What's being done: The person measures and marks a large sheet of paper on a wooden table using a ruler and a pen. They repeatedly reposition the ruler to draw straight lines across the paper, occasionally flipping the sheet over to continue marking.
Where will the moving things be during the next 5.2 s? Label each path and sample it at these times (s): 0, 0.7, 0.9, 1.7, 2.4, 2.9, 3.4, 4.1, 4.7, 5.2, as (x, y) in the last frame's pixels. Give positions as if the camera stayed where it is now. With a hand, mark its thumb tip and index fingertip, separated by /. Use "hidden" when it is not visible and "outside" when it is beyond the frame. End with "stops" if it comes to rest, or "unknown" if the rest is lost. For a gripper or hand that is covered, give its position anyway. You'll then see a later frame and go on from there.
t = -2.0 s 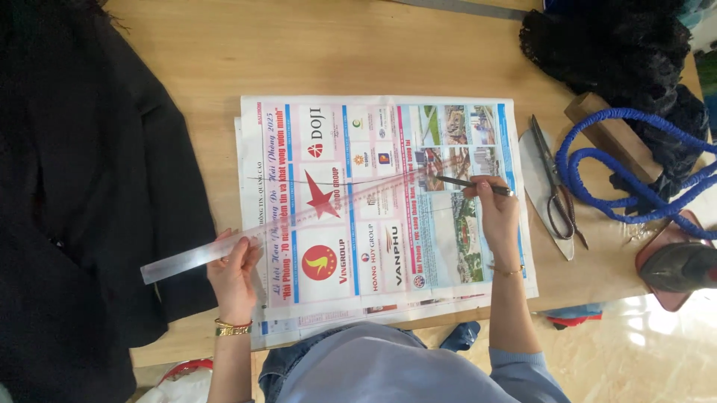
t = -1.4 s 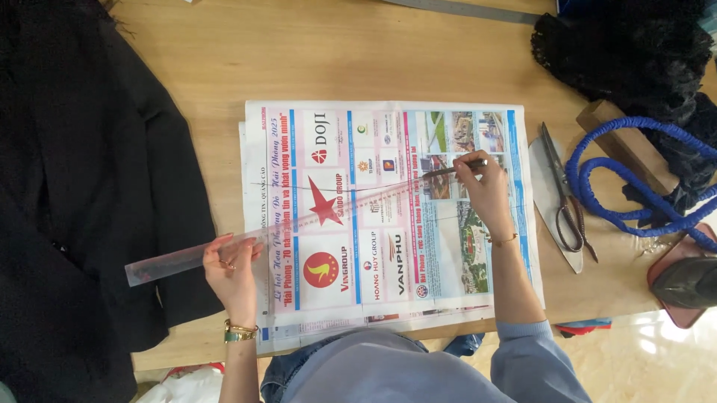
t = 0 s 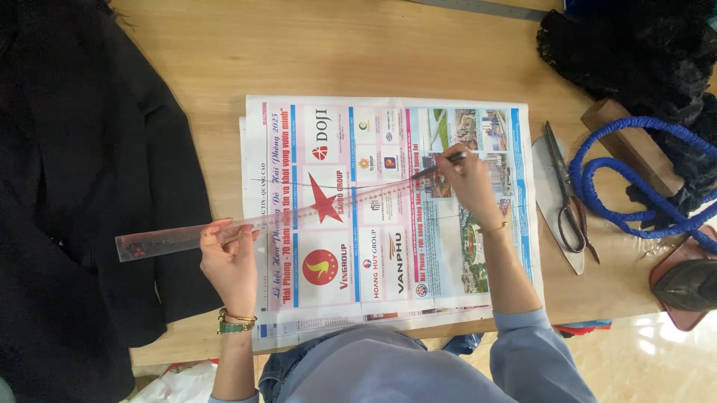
clear plastic ruler: (294, 215) (295, 210) (292, 209) (304, 198) (306, 195) (311, 196) (293, 200) (303, 227) (334, 228) (446, 307)
black pen: (440, 166) (445, 166) (414, 174) (382, 182) (390, 181) (358, 184) (381, 182) (411, 226) (433, 303) outside
left hand: (248, 228)/(231, 224) (246, 219)/(230, 215) (244, 218)/(229, 211) (242, 203)/(227, 197) (240, 193)/(225, 189) (242, 190)/(226, 186) (219, 191)/(202, 187) (203, 208)/(203, 206) (378, 301)/(371, 266) (377, 300)/(373, 261)
right hand: (436, 158)/(437, 162) (442, 163)/(442, 164) (414, 171)/(416, 172) (380, 182)/(383, 180) (389, 179)/(390, 181) (355, 183)/(357, 183) (386, 177)/(384, 179) (391, 241)/(398, 234) (419, 312)/(428, 318) outside

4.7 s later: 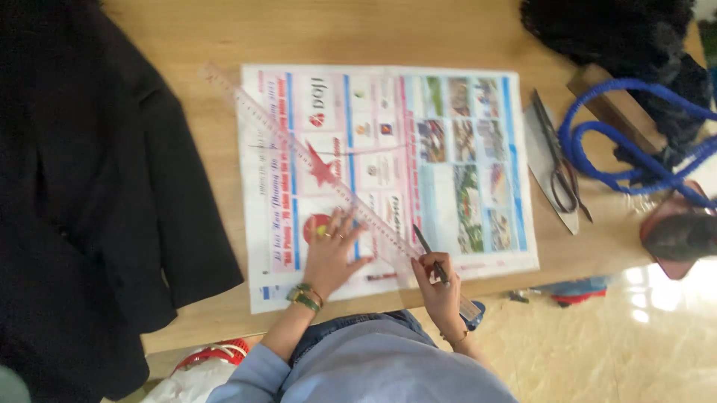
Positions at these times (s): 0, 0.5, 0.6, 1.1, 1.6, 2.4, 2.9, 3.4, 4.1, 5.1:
clear plastic ruler: (330, 186) (443, 266) (459, 273) (460, 281) (527, 217) (534, 214) (533, 206) (534, 207) (533, 208) (542, 210)
black pen: (430, 254) (490, 357) (503, 372) (503, 379) (580, 268) (601, 280) (596, 275) (595, 276) (595, 276) (601, 262)
newspaper sheet with colorful logo ads: (387, 177) (385, 169) (383, 171) (382, 169) (374, 170) (373, 161) stops
newspaper with red masthead: (387, 280) (391, 272) (389, 273) (410, 269) (428, 266) (445, 274) stops
left hand: (376, 257)/(368, 225) (375, 258)/(370, 219) (376, 259)/(371, 219) (406, 271)/(420, 253) (415, 273)/(411, 245) (496, 167)/(510, 157) (495, 168)/(511, 157) (495, 167)/(513, 157) (518, 174)/(508, 158) (505, 171)/(505, 145)
right hand: (416, 263)/(426, 268) (475, 358)/(479, 363) (486, 370)/(494, 375) (485, 377)/(493, 385) (567, 268)/(573, 277) (577, 274)/(591, 279) (570, 269)/(583, 276) (572, 270)/(583, 276) (573, 269)/(583, 275) (599, 265)/(597, 257)

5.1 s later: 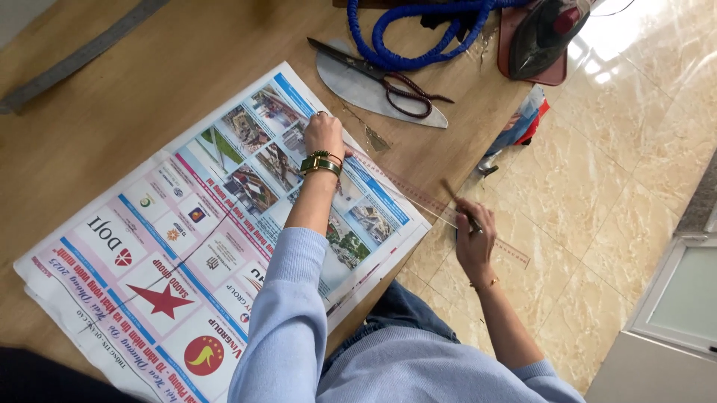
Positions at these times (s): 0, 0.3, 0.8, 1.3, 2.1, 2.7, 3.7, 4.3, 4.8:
clear plastic ruler: (394, 179) (396, 184) (399, 185) (396, 181) (398, 181) (396, 177) (397, 184) (402, 185) (410, 178)
black pen: (460, 205) (387, 197) (348, 181) (412, 196) (408, 203) (402, 193) (361, 174) (494, 223) (470, 221)
left hand: (350, 155)/(332, 132) (339, 132)/(335, 125) (333, 127)/(335, 123) (331, 126)/(333, 122) (334, 129)/(328, 125) (332, 127)/(327, 124) (332, 128)/(325, 125) (380, 199)/(358, 168) (359, 268)/(359, 243)
right hand: (459, 211)/(457, 201) (387, 203)/(383, 193) (336, 183)/(338, 171) (406, 194)/(409, 193) (404, 212)/(401, 199) (399, 198)/(398, 194) (351, 174)/(347, 166) (457, 215)/(467, 206) (453, 215)/(454, 219)

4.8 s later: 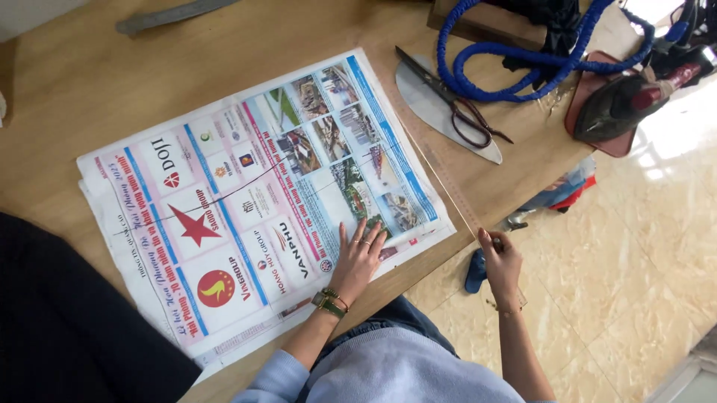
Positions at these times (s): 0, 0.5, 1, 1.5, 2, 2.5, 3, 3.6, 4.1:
clear plastic ruler: (450, 188) (458, 209) (458, 225) (453, 227) (450, 229) (452, 228) (436, 259) (443, 276) (446, 280)
black pen: (497, 244) (495, 291) (481, 305) (474, 302) (470, 302) (476, 302) (493, 366) (492, 380) (478, 340)
newspaper sheet with colorful logo ads: (269, 201) (267, 202) (286, 188) (274, 182) (269, 190) (218, 214) stops
left hand: (378, 257)/(386, 233) (348, 239)/(346, 217) (265, 290)/(284, 260) (157, 290)/(108, 290) (138, 261)/(137, 254) (112, 325)/(105, 317) (319, 270)/(303, 243) (426, 219)/(419, 184) (419, 214)/(410, 179)
right hand: (483, 234)/(482, 238) (482, 278)/(484, 275) (472, 292)/(478, 278) (466, 293)/(472, 278) (459, 291)/(467, 275) (464, 290)/(472, 276) (479, 346)/(476, 358) (480, 367)/(477, 360) (468, 324)/(469, 315)

